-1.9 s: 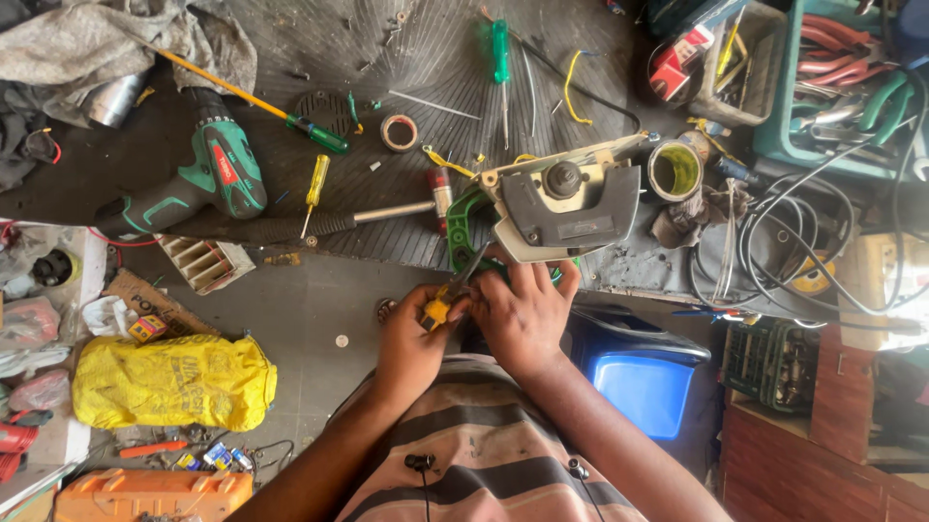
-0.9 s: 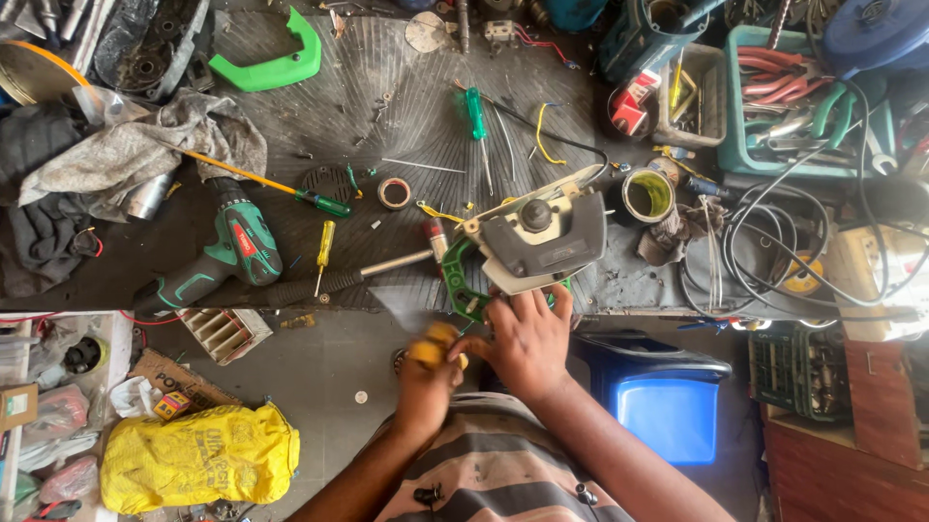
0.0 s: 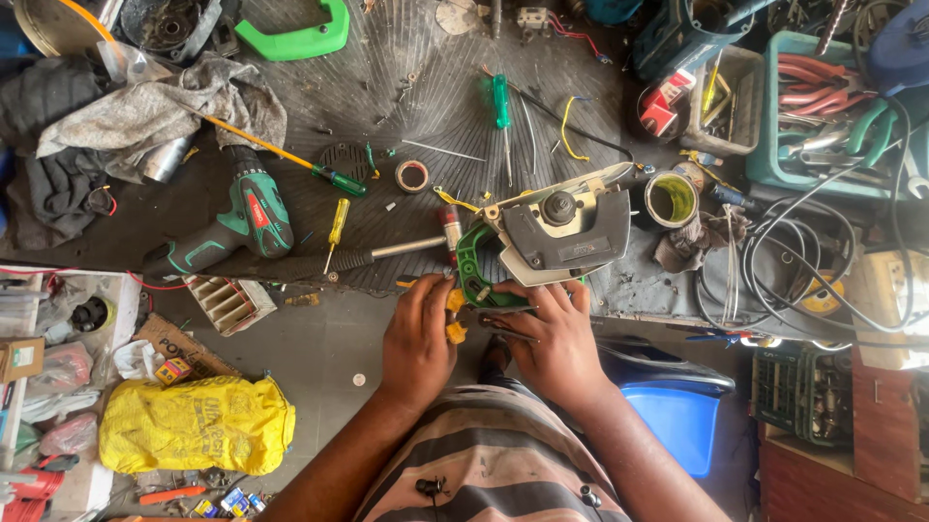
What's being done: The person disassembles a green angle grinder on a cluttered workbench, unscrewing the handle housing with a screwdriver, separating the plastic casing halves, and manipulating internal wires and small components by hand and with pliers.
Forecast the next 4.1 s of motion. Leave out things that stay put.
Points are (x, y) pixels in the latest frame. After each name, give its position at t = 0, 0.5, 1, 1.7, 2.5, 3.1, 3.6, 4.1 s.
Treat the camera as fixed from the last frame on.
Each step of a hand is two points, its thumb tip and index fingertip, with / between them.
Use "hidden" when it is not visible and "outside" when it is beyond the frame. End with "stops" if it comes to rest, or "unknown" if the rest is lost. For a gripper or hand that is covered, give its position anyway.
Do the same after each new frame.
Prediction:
yellow-handled long-nose pliers: (454, 313) (454, 316) (461, 325) (432, 320) (319, 190) (356, 197) stops
left hand: (439, 321)/(447, 277) (449, 318)/(447, 287) (469, 336)/(458, 316) (471, 323)/(476, 317) (323, 209)/(293, 167) (464, 317)/(469, 296) (501, 333)/(508, 308) (494, 349)/(509, 318)
right hand: (513, 341)/(492, 316) (504, 337)/(493, 315) (463, 355)/(492, 310) (464, 338)/(496, 308) (529, 363)/(540, 353) (548, 352)/(548, 338) (544, 352)/(540, 338) (524, 339)/(522, 330)

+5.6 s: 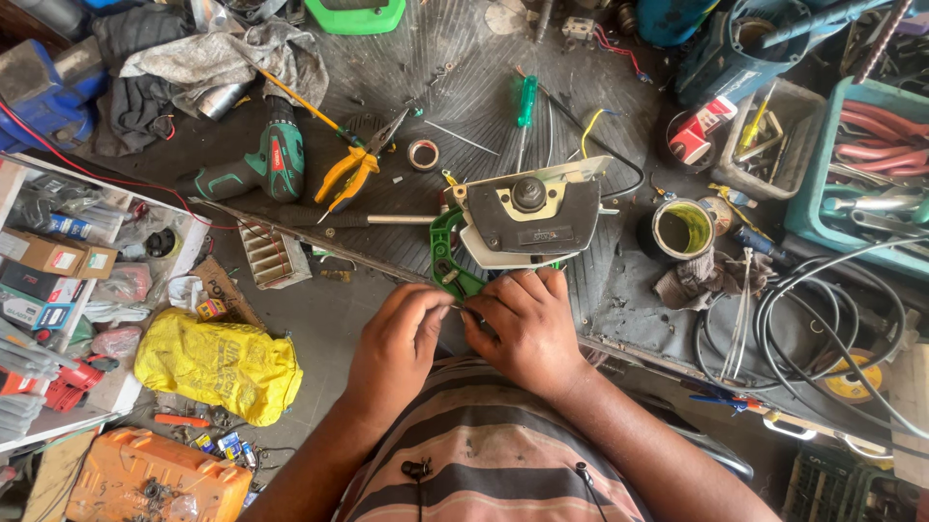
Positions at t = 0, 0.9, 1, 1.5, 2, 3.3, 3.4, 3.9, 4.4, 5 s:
left hand: (441, 309)/(444, 296) (447, 301)/(447, 288) (447, 294)/(447, 281) (440, 311)/(438, 298) (440, 316)/(438, 295) (433, 325)/(446, 309) (441, 323)/(438, 317) (426, 319)/(438, 290) (452, 316)/(453, 312) (431, 328)/(447, 310)

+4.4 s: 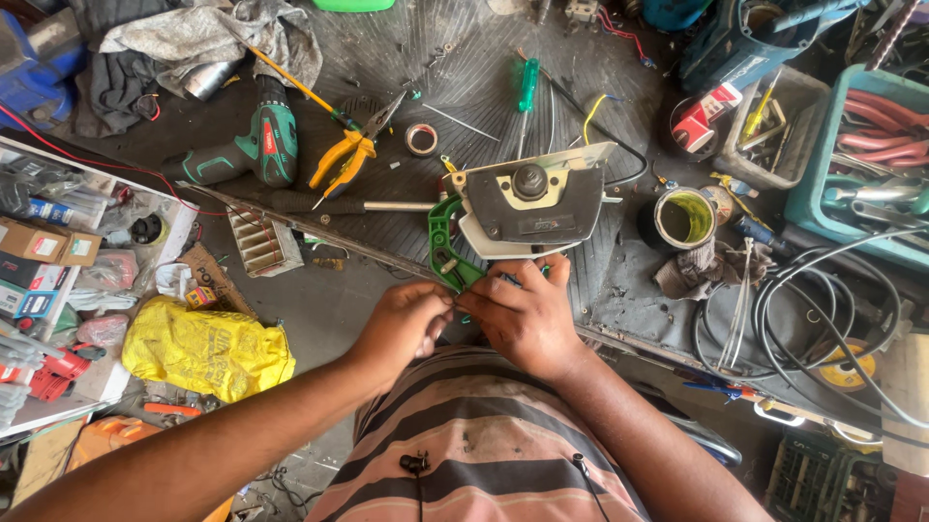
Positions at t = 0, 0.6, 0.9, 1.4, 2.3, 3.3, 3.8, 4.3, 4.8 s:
thin wire ends of the power tool: (454, 302) (458, 300) (457, 303) (458, 303) (456, 301) (461, 313) (457, 313) (455, 324) (458, 324)
left hand: (449, 305)/(451, 301) (428, 317)/(445, 299) (447, 310)/(453, 304) (439, 320)/(442, 306) (452, 312)/(447, 299) (456, 332)/(459, 333) (430, 327)/(449, 308) (444, 332)/(440, 316) (440, 324)/(449, 316)
right hand: (479, 314)/(459, 298) (480, 315)/(459, 296) (479, 316)/(460, 298) (481, 317)/(460, 298) (478, 314)/(461, 297) (477, 320)/(466, 305) (476, 331)/(466, 318) stops

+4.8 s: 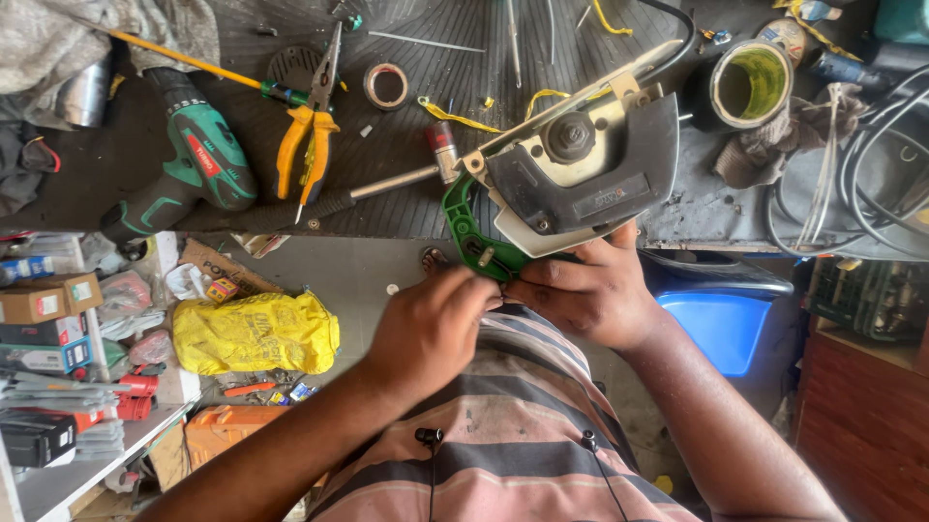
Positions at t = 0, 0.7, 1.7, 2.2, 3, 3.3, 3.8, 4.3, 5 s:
thin wire ends of the power tool: (501, 293) (500, 292) (503, 291) (504, 288) (521, 293) (538, 279) (539, 269) (537, 269) (546, 264)
left hand: (481, 297)/(487, 286) (485, 313)/(487, 300) (490, 306)/(492, 287) (484, 310)/(491, 291) (514, 311)/(504, 291) (527, 284)/(521, 271) (537, 278)/(523, 265) (532, 271)/(519, 260) (517, 286)/(530, 264)
right hand: (517, 291)/(509, 287) (521, 291)/(505, 283) (517, 288)/(510, 282) (515, 291)/(506, 282) (537, 298)/(538, 289) (558, 295)/(551, 285) (559, 277)/(555, 267) (562, 284)/(552, 267) (565, 276)/(559, 261)

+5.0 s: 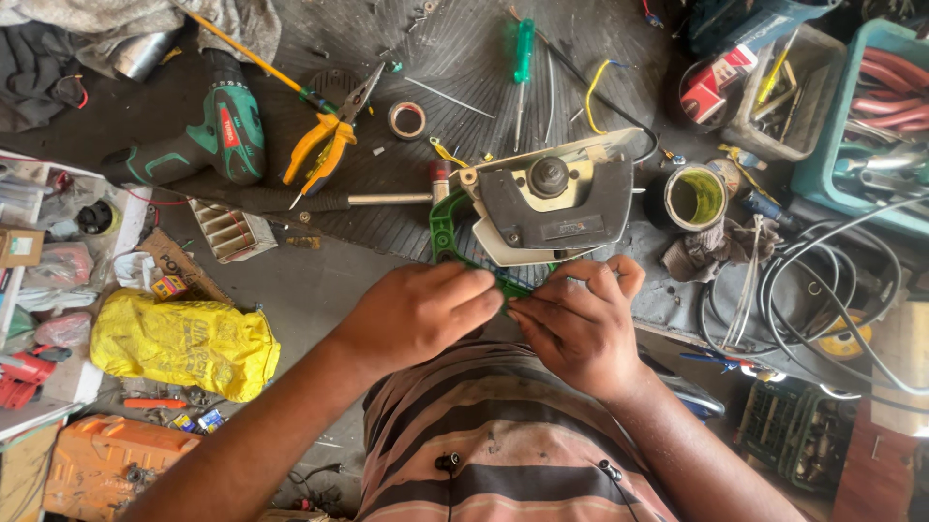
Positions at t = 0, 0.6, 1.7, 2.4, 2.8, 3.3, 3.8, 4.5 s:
roll of black electrical tape: (406, 120) (406, 120) (406, 120) (410, 234) (438, 362) (446, 378) (478, 363) (492, 352)
left hand: (477, 316)/(493, 297) (486, 315)/(497, 301) (452, 257)/(456, 234) (412, 274)/(404, 234) (433, 385)/(442, 326) (431, 411)/(444, 369) (463, 395)/(473, 364) (501, 370)/(495, 368)
right hand: (521, 317)/(518, 300) (548, 312)/(550, 297) (600, 379)/(623, 354) (508, 436)/(519, 439) (459, 403)/(482, 374) (475, 402)/(479, 386) (525, 367)/(530, 361) (534, 329)/(530, 300)

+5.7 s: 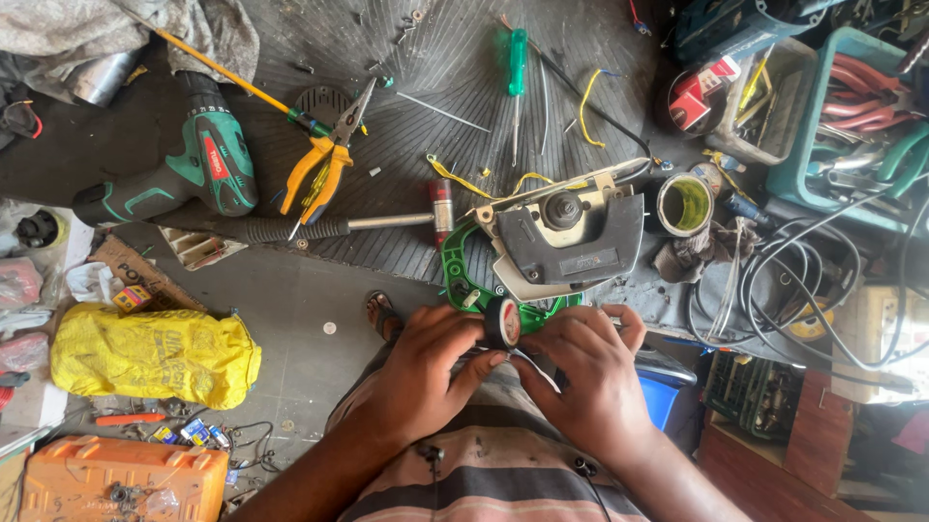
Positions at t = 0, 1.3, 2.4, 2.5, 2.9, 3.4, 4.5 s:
roll of black electrical tape: (502, 323) (484, 345) (504, 354) (505, 355) (488, 363) (499, 330) (478, 375)
left hand: (500, 362)/(492, 335) (509, 348)/(484, 317) (508, 355)/(484, 346) (509, 359)/(486, 345) (506, 382)/(497, 365) (498, 365)/(488, 313) (515, 380)/(501, 333)
right hand: (520, 364)/(528, 344) (528, 333)/(510, 315) (524, 329)/(514, 310) (523, 333)/(515, 314) (519, 342)/(522, 326) (529, 346)/(524, 327) (540, 326)/(528, 310)

